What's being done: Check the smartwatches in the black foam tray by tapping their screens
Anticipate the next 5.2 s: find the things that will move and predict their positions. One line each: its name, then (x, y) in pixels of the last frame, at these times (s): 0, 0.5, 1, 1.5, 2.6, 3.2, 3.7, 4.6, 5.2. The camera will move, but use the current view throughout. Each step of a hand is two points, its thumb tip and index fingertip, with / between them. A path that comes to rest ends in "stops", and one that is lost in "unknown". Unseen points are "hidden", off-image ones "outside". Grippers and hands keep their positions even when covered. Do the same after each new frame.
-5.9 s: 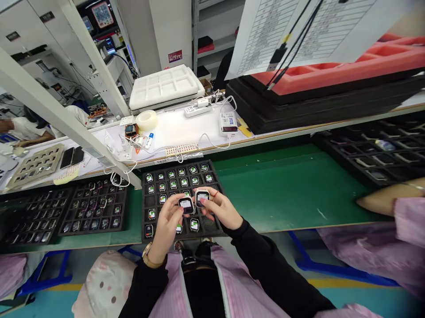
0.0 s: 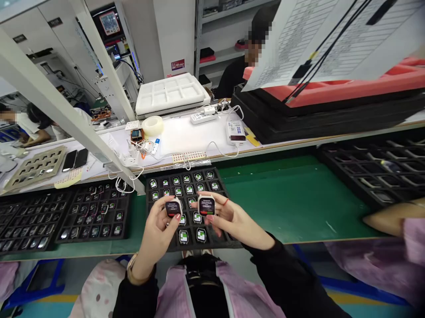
smartwatch with pale case: (173, 208) (203, 201) (197, 185) (208, 187) (209, 182) (198, 191) (174, 234) stops
smartwatch with pale case: (207, 206) (214, 196) (215, 177) (225, 175) (218, 177) (215, 187) (216, 231) hidden hidden
left hand: (179, 215)/(172, 199) (195, 203)/(192, 189) (197, 191)/(182, 170) (205, 190)/(188, 167) (202, 187)/(192, 169) (198, 198)/(187, 183) (175, 243)/(171, 230) (184, 233)/(187, 233) (183, 224)/(187, 222)
right hand: (204, 214)/(197, 192) (210, 200)/(203, 188) (215, 186)/(199, 165) (225, 185)/(204, 160) (216, 187)/(202, 167) (213, 196)/(204, 177) (218, 238)/(213, 224) (203, 231)/(202, 235) (192, 226)/(187, 229)

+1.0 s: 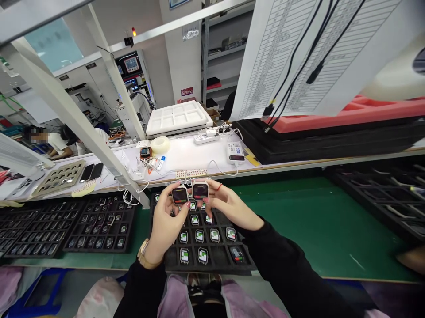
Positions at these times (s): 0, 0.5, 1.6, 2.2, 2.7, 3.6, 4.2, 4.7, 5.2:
smartwatch with pale case: (180, 194) (184, 195) (188, 192) (186, 201) (173, 248) stops
smartwatch with pale case: (200, 191) (205, 188) (204, 192) (206, 202) (219, 253) hidden hidden hidden hidden
smartwatch with pale case: (185, 256) (185, 256) (185, 256) (185, 256) (185, 256) (187, 255) (190, 248) (190, 239) (194, 238)
left hand: (189, 203)/(178, 185) (194, 201)/(181, 182) (193, 199)/(186, 184) (193, 210)/(184, 197) (175, 260)/(173, 246) (185, 250)/(188, 251) (184, 240)/(188, 239) (192, 237)/(190, 232) (197, 244)/(195, 230)
right hand: (201, 198)/(191, 181) (207, 197)/(194, 176) (203, 200)/(195, 183) (205, 209)/(199, 193) (221, 261)/(216, 244) (206, 251)/(204, 255) (194, 244)/(189, 246) (197, 238)/(192, 238) (199, 241)/(196, 242)

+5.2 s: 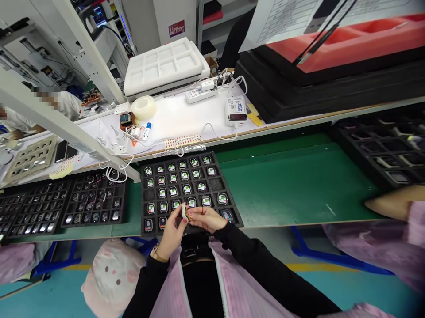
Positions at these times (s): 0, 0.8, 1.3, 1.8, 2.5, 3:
smartwatch with pale case: (184, 211) (181, 210) (182, 213) (175, 213) (174, 204) (189, 200)
smartwatch with pale case: (195, 221) (195, 221) (195, 221) (194, 220) (192, 202) (205, 195)
left hand: (187, 218)/(185, 203) (181, 216)/(185, 202) (184, 223)/(180, 204) (183, 220)/(175, 206) (181, 209)/(175, 195) (182, 199)/(186, 187)
right hand: (190, 214)/(187, 213) (185, 208)/(186, 209) (187, 200)/(189, 202) (197, 215)/(194, 218) (190, 194)/(186, 193) (201, 194)/(196, 187)

